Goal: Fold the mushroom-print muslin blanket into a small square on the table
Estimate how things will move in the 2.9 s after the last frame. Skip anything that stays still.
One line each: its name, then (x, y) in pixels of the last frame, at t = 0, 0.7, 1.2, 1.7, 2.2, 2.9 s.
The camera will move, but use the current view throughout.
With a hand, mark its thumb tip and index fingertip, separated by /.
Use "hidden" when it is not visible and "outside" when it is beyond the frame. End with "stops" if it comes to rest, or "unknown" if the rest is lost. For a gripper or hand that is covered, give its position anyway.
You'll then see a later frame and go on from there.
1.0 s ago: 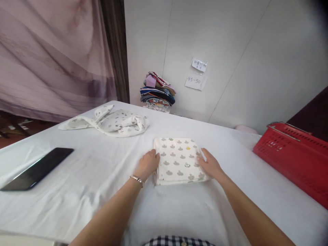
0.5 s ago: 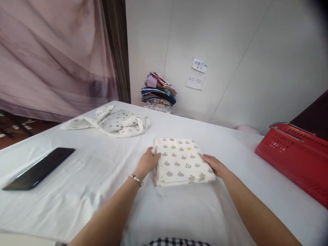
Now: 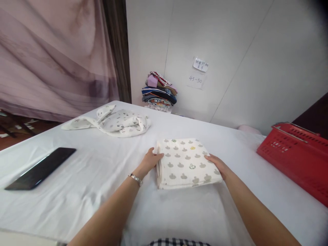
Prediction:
folded white mushroom-print muslin blanket: (187, 163) (190, 168) (189, 166) (175, 167) (179, 155) (188, 165)
left hand: (164, 154)/(153, 148) (167, 156)/(157, 149) (170, 156)/(160, 145) (172, 156)/(159, 143) (177, 160)/(165, 141) (183, 170)/(176, 148)
right hand: (204, 158)/(201, 156) (208, 162)/(205, 157) (204, 156)/(202, 149) (182, 162)/(177, 149) (173, 172)/(180, 146) (185, 168)/(186, 149)

